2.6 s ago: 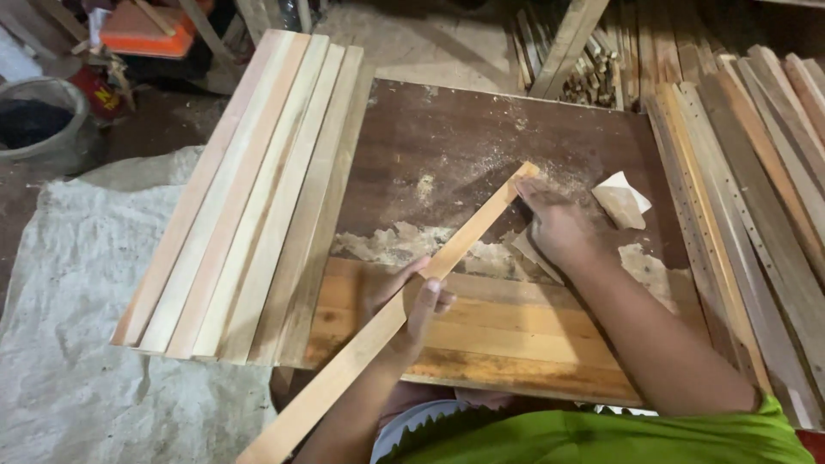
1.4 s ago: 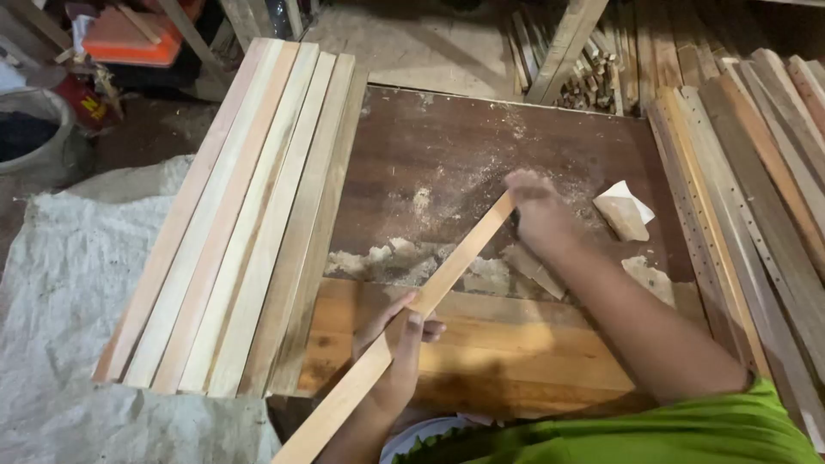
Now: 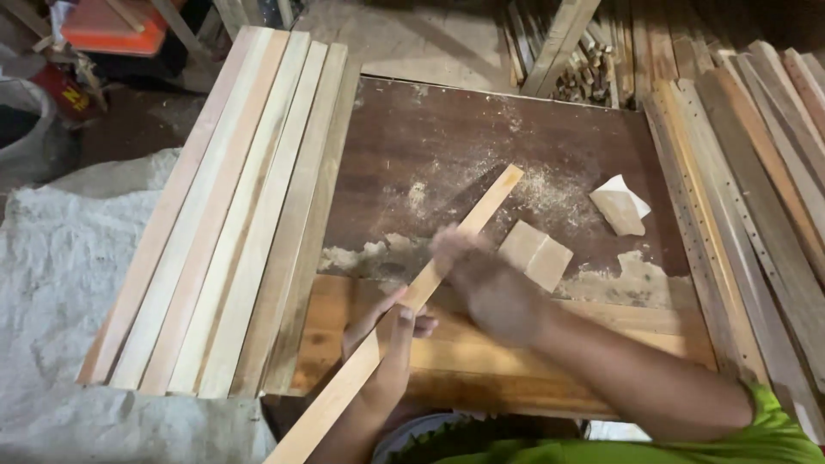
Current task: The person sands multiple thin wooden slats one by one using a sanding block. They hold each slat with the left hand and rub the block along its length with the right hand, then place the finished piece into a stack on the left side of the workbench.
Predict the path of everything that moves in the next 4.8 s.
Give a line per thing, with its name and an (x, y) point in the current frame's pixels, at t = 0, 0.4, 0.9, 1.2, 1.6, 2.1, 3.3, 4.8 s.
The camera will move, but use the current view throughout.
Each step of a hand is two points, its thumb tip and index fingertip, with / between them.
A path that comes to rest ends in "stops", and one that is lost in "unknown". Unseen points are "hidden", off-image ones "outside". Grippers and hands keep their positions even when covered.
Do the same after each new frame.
light orange wooden slat with drilled holes: (397, 322) (393, 321) (388, 320) (419, 317) (426, 313) (420, 313) (414, 324) (408, 323)
small folded sandpaper pad: (451, 247) (449, 234) (504, 179) (477, 226) (468, 235) (496, 186) (522, 186) (476, 221)
left hand: (407, 312)/(406, 286) (402, 310)/(403, 289) (409, 313)/(405, 287) (430, 318)/(417, 301) (436, 324)/(428, 303) (434, 335)/(422, 307) (431, 335)/(430, 311) (425, 326)/(426, 297)
right hand: (459, 273)/(440, 233) (461, 255)/(446, 222) (517, 216)/(480, 174) (475, 223)/(464, 247) (511, 252)/(485, 228) (512, 194)/(494, 191) (539, 204)/(515, 177) (496, 243)/(467, 222)

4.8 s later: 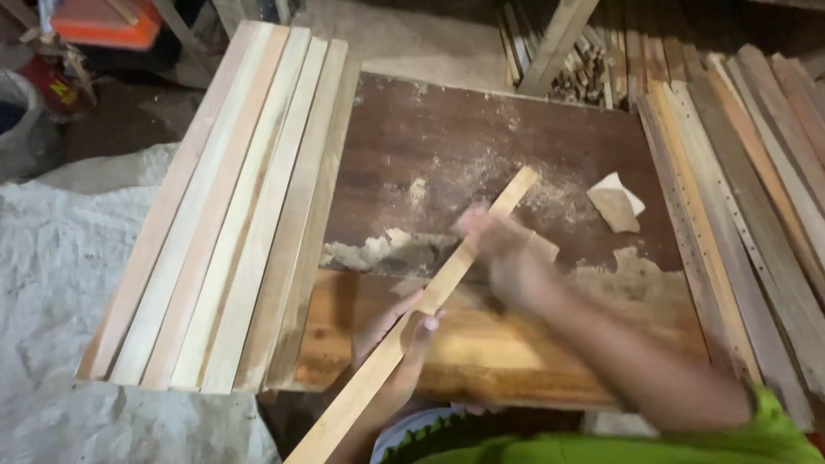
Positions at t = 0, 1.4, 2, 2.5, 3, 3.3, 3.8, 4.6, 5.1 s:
light orange wooden slat with drilled holes: (411, 324) (420, 323) (416, 320) (428, 325) (413, 326) (407, 332) (426, 327) (421, 323) (430, 330)
small folded sandpaper pad: (474, 224) (536, 173) (519, 174) (472, 208) (483, 197) (482, 195) (484, 237) (514, 186) (518, 182)
left hand: (429, 326)/(429, 298) (437, 332)/(437, 301) (431, 329)/(432, 301) (437, 343)/(432, 313) (433, 329)/(429, 304) (431, 326)/(427, 300) (442, 336)/(437, 300) (439, 337)/(431, 300) (441, 350)/(442, 328)
right hand: (495, 246)/(466, 225) (554, 206)/(519, 168) (535, 194)/(504, 168) (544, 211)/(501, 179) (481, 200)/(495, 176) (481, 199)/(489, 183) (472, 235)/(487, 238) (535, 225)/(504, 205) (541, 207)/(498, 174)

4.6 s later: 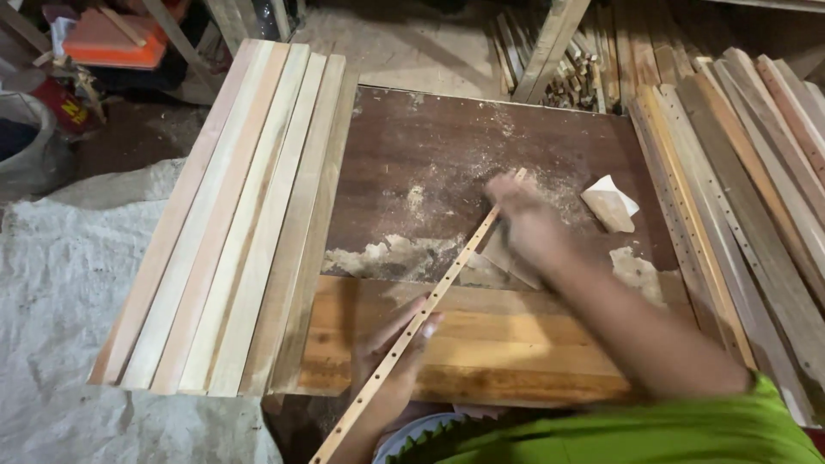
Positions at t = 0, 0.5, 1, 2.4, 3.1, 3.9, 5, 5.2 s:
light orange wooden slat with drilled holes: (415, 325) (426, 332) (404, 327) (277, 206) (450, 269) (413, 312) (403, 307) (407, 312)
small folded sandpaper pad: (505, 191) (510, 186) (432, 288) (529, 291) (530, 217) (473, 239) (486, 194) (456, 230)
left hand: (433, 338)/(425, 302) (437, 351)/(438, 330) (419, 328)/(410, 298) (450, 291)/(459, 269) (443, 312)/(455, 316) (427, 305)/(418, 277) (412, 312)/(404, 290) (412, 313)/(408, 291)
right hand: (526, 228)/(496, 210) (533, 211)/(491, 179) (458, 306)/(422, 275) (510, 307)/(497, 288) (531, 229)/(519, 205) (467, 242)/(452, 247) (506, 228)/(481, 200) (464, 228)/(441, 220)

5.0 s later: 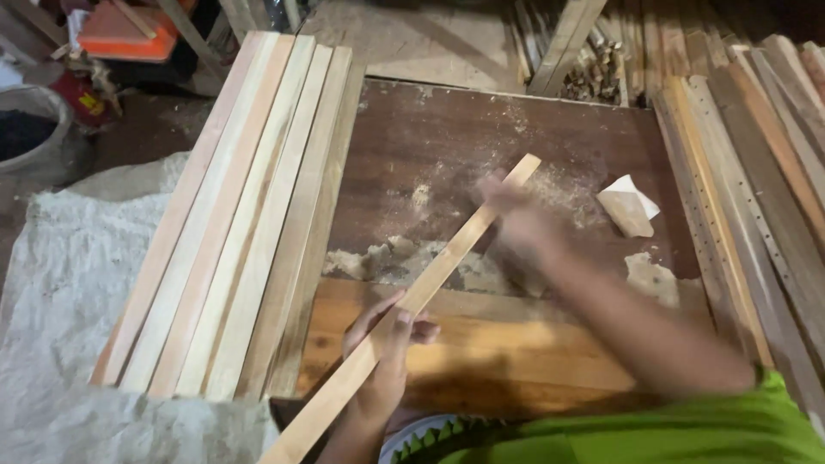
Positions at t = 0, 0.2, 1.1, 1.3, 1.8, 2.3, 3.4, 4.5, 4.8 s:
light orange wooden slat with drilled holes: (402, 313) (407, 318) (408, 311) (405, 306) (398, 304) (405, 293) (394, 268) (394, 280) (394, 287)
small folded sandpaper pad: (496, 193) (462, 232) (531, 173) (430, 270) (446, 248) (484, 198) (522, 164) (531, 173) (477, 207)
left hand: (411, 319)/(405, 295) (411, 319)/(409, 295) (416, 312)/(413, 291) (404, 311)/(402, 291) (398, 307)/(399, 289) (398, 302)/(399, 284) (409, 271)/(414, 262) (412, 277)/(405, 260) (413, 280)/(405, 269)
right hand: (516, 230)/(491, 199) (469, 232)/(446, 221) (535, 214)/(506, 187) (468, 313)/(409, 286) (494, 287)/(435, 234) (497, 202)/(476, 194) (532, 197)/(505, 176) (522, 217)/(503, 172) (497, 233)/(474, 198)

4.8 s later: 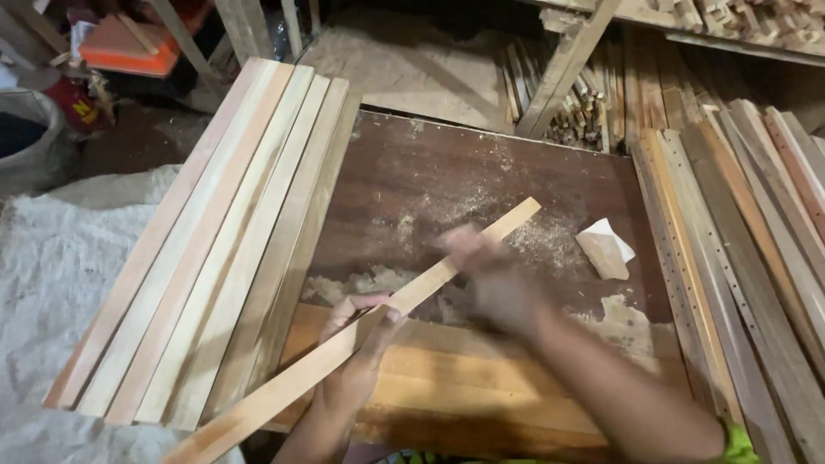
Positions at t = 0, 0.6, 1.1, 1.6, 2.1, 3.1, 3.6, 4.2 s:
light orange wooden slat with drilled holes: (374, 322) (374, 326) (370, 319) (394, 329) (392, 325) (367, 322) (386, 295) (447, 261)
small folded sandpaper pad: (462, 245) (512, 216) (499, 220) (454, 272) (440, 273) (538, 212) (551, 229) (540, 212)
left hand: (393, 316)/(386, 303) (396, 318)/(390, 305) (394, 313)/(391, 297) (414, 332)/(401, 320) (411, 330)/(398, 322) (381, 304)/(383, 293) (379, 301)/(380, 280) (359, 385)/(347, 353)
right hand: (480, 271)/(459, 236) (511, 270)/(491, 208) (506, 243)/(482, 221) (476, 291)/(443, 266) (477, 295)/(436, 264) (542, 235)/(524, 209) (563, 220)/(551, 219) (511, 180)/(511, 194)

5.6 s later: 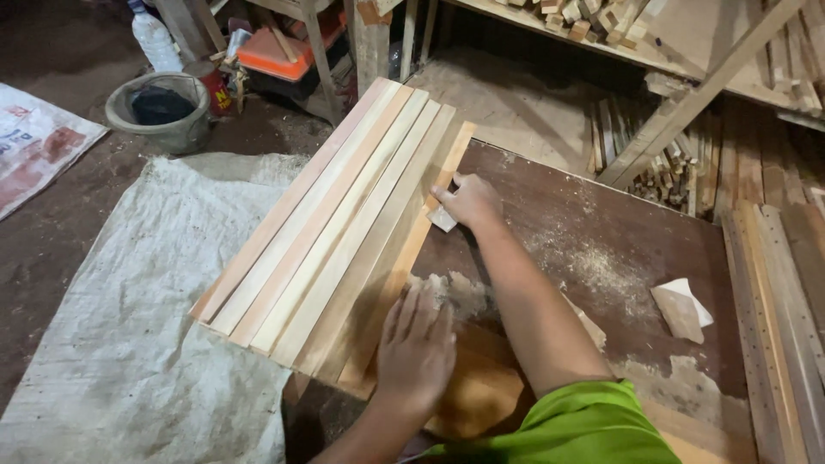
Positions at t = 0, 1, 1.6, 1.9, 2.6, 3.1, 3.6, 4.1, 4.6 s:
small folded sandpaper pad: (443, 217) outside (808, 307) outside (658, 286) (620, 303) (626, 281) (632, 268) (634, 265)
gray-brown wooden slat: (748, 348) (771, 369) (774, 350) (761, 346) (609, 388) (535, 338) (525, 333) stops
left hand: (447, 334)/(443, 306) (781, 379)/(776, 365) (797, 377)/(763, 366) (773, 342)/(755, 343) (626, 344)/(647, 352) (533, 334)/(533, 313) (513, 330)/(510, 311) (508, 332)/(507, 314) (506, 335)/(506, 317)
right hand: (432, 186)/(449, 184) outside (808, 315)/(821, 320) outside (673, 316)/(651, 275) (634, 318)/(596, 298) (632, 304)/(605, 269) (643, 291)/(618, 262) (632, 283)/(611, 271)

